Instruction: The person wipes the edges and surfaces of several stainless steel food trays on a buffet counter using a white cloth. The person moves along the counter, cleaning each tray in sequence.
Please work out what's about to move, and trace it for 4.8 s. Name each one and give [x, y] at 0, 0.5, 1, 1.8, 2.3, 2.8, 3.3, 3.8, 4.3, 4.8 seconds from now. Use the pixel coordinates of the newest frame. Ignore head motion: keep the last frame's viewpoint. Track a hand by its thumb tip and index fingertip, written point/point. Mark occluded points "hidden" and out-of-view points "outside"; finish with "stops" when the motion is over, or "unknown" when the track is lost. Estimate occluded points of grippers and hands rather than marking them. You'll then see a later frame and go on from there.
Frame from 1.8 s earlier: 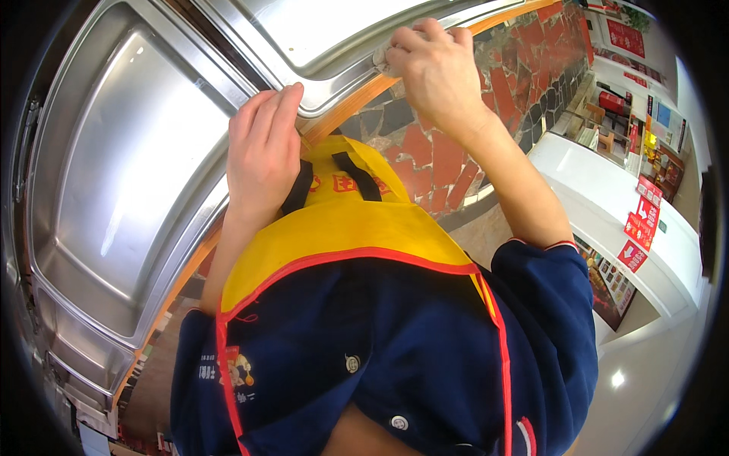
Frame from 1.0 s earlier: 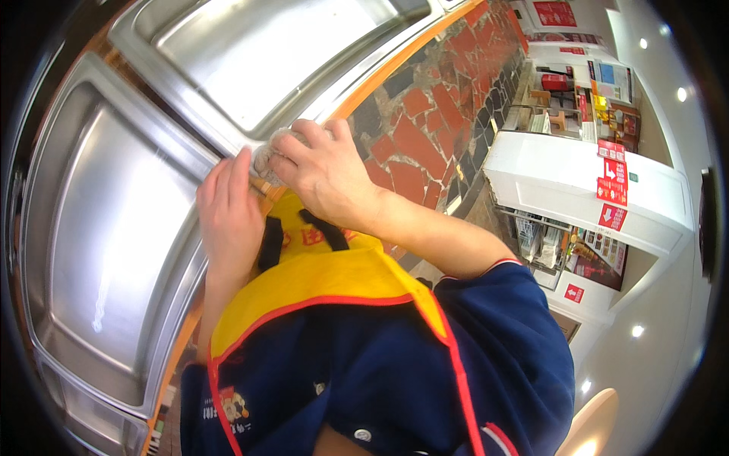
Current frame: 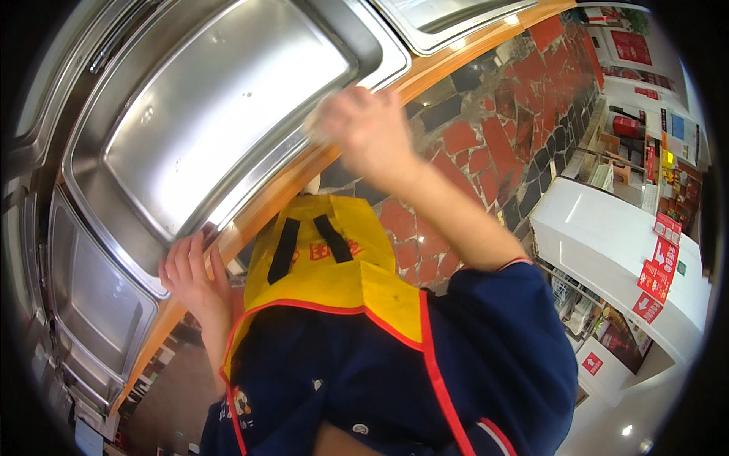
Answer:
white cleaning cloth: [320, 123] [267, 177] [204, 313] outside [408, 71] outside [117, 81] [86, 133] outside [113, 105]
stainless steel food tray: [222, 108] [208, 144] [210, 134] [218, 103] [219, 100] [215, 107] [207, 108] [212, 113] [208, 117] [216, 113]
left hand: [209, 248]/[197, 231] [193, 253]/[181, 237] [143, 314]/[124, 303] [302, 175]/[291, 151] [308, 171]/[295, 148] [318, 179]/[304, 158] [326, 161]/[315, 143] [326, 165]/[314, 135] [326, 164]/[312, 140] [331, 166]/[319, 143]
right hand: [347, 130]/[328, 124] [281, 188]/[270, 178] [202, 296]/[198, 295] outside [420, 72]/[404, 57] outside [122, 74]/[119, 72] [79, 171]/[78, 165] outside [94, 143]/[97, 140]

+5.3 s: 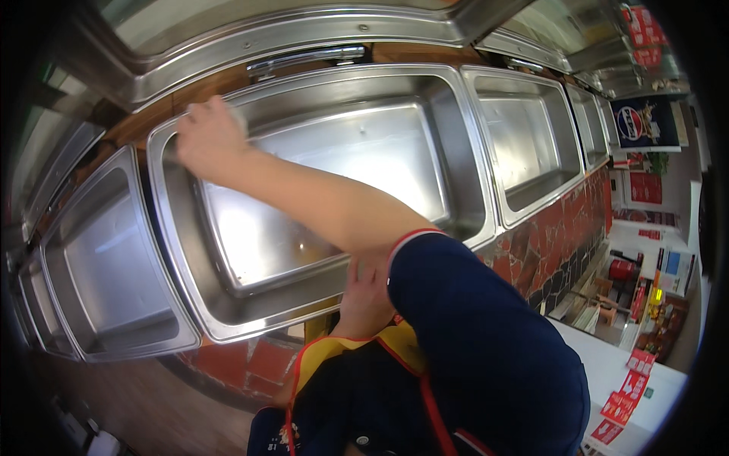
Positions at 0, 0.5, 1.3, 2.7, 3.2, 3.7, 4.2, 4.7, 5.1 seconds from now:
white cleaning cloth: [233, 117] [433, 71] [449, 85] [480, 145] [476, 156] [450, 75] [472, 202] [481, 154] [495, 189]
stainless steel food tray: [325, 194] [356, 185] [374, 174] [388, 194] [390, 189] [382, 178] [389, 198] [384, 214] [384, 213]
left hand: [395, 289]/[395, 258] [391, 287]/[392, 267] [382, 295]/[385, 275] [380, 284]/[375, 265] [378, 287]/[372, 267] [382, 292]/[375, 270] [382, 285]/[373, 262] [379, 274]/[379, 255] [380, 273]/[380, 255]
right hand: [194, 147]/[197, 139] [445, 79]/[442, 75] [462, 87]/[450, 76] [483, 147]/[477, 140] [484, 157]/[480, 156] [447, 75]/[444, 66] [475, 202]/[470, 193] [475, 148]/[476, 139] [492, 189]/[489, 181]

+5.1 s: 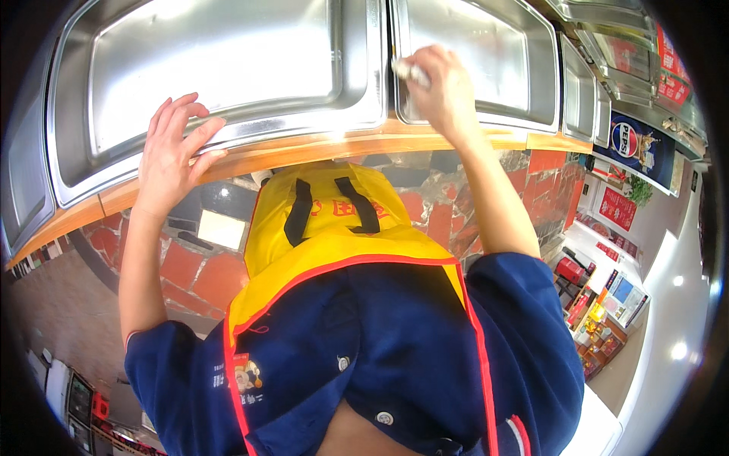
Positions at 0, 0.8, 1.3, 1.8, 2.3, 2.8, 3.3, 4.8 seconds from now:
white cleaning cloth: [409, 75] [379, 98] [377, 85] [380, 92] [372, 144] [428, 174] [470, 182] [367, 27]
stainless steel food tray: [214, 63] [213, 65] [215, 62] [215, 67] [214, 68] [220, 57] [216, 44] [216, 44]
left hand: [217, 148]/[216, 122] [201, 154]/[198, 127] [200, 153]/[199, 125] [202, 154]/[202, 125] [201, 149]/[199, 122] [208, 152]/[213, 116] [389, 174]/[388, 169] outside
right hand: [405, 75]/[401, 62] [394, 91]/[390, 83] [387, 79]/[383, 73] [388, 83]/[385, 76] [379, 142]/[376, 134] [457, 162]/[444, 142] [506, 156]/[490, 167] [440, 102]/[428, 103]

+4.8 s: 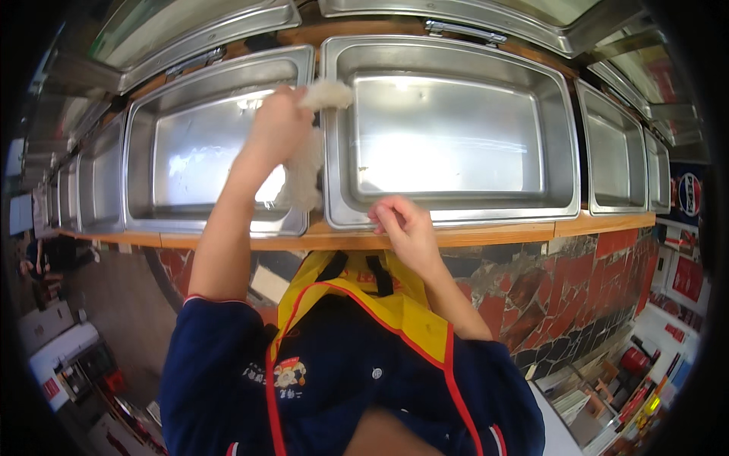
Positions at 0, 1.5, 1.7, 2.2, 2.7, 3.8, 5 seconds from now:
white cleaning cloth: [308, 142] [290, 179] [245, 166] [235, 211] [311, 221] [339, 212] [357, 241]
stainless steel food tray: [450, 135] [450, 135] [450, 135] [450, 135] [450, 135] [445, 147] [442, 148]
left hand: [299, 108]/[300, 87] [269, 126]/[274, 130] [213, 136]/[232, 128] [222, 169]/[231, 183] [308, 178]/[295, 159] [332, 179]/[329, 171] [340, 206]/[342, 203]
right hand: [378, 205]/[372, 206] [396, 195]/[397, 194] [275, 207]/[278, 155] [231, 246]/[234, 208] [325, 251]/[343, 235] [392, 247]/[389, 227] [390, 239]/[392, 225]

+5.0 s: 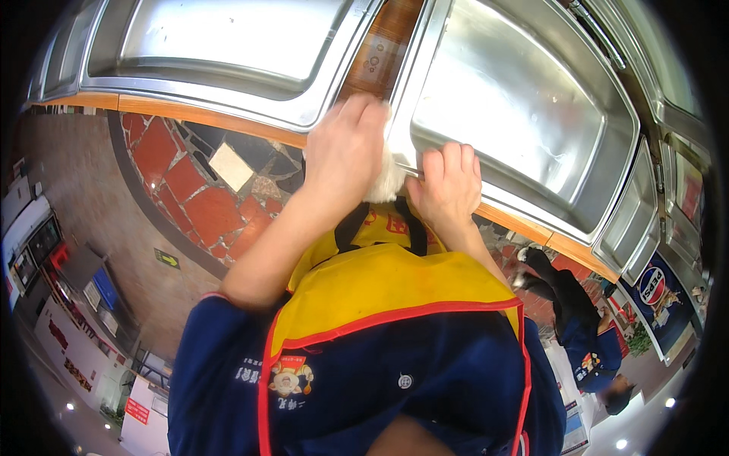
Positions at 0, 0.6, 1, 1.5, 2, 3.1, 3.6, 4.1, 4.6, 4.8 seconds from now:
white cleaning cloth: [385, 169] [349, 174] [366, 204] [480, 193] [365, 156] [361, 70] [377, 40] [361, 87] [379, 164] [401, 162]
stainless steel food tray: [515, 108] [494, 157] stops
left hand: [380, 115]/[382, 112] [318, 158]/[327, 144] [334, 202]/[340, 193] [268, 193]/[273, 180] [254, 194]/[259, 179] [244, 182]/[249, 167] [243, 166]/[249, 144] [236, 110]/[239, 76] stops
right hand: [411, 176]/[427, 164] [414, 177]/[438, 146] [363, 229]/[369, 204] [446, 195]/[464, 196] [333, 164]/[351, 138] [372, 64]/[386, 44] [388, 29]/[385, 27] [357, 95]/[362, 99] [393, 182]/[410, 168] [385, 170]/[414, 161]

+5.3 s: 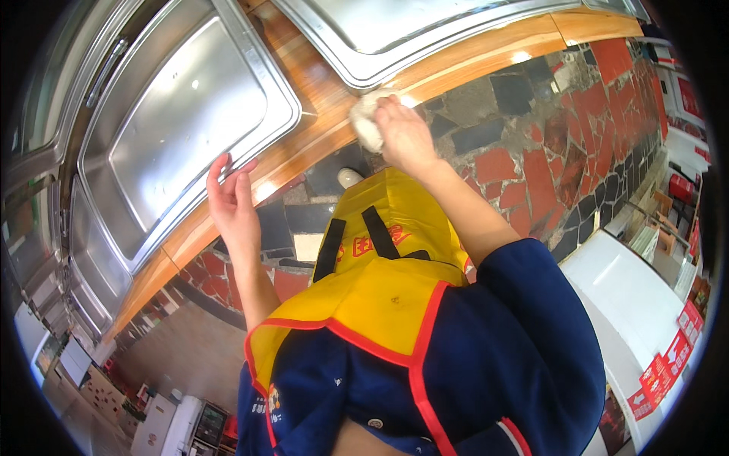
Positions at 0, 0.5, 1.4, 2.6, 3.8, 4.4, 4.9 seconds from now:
white cleaning cloth: [371, 117] [313, 98] [320, 114] [305, 132] [566, 30] [530, 55] [534, 56]
stainless steel food tray: [186, 123] [188, 125] [184, 121] [180, 121] [218, 47] stops
stainless steel food tray: [416, 11] [416, 11] [416, 11] [416, 11] outside outside outside
left hand: [241, 174]/[226, 154] [246, 175]/[228, 155] [241, 167]/[221, 147] [255, 158]/[233, 139] [439, 56]/[446, 19] [417, 40]/[421, 22] [413, 50]/[417, 24]
right hand: [386, 135]/[374, 114] [315, 123]/[316, 65] [330, 129]/[331, 115] [312, 127]/[298, 121] [561, 38]/[563, 30] [520, 59]/[522, 48] [520, 60]/[522, 48]

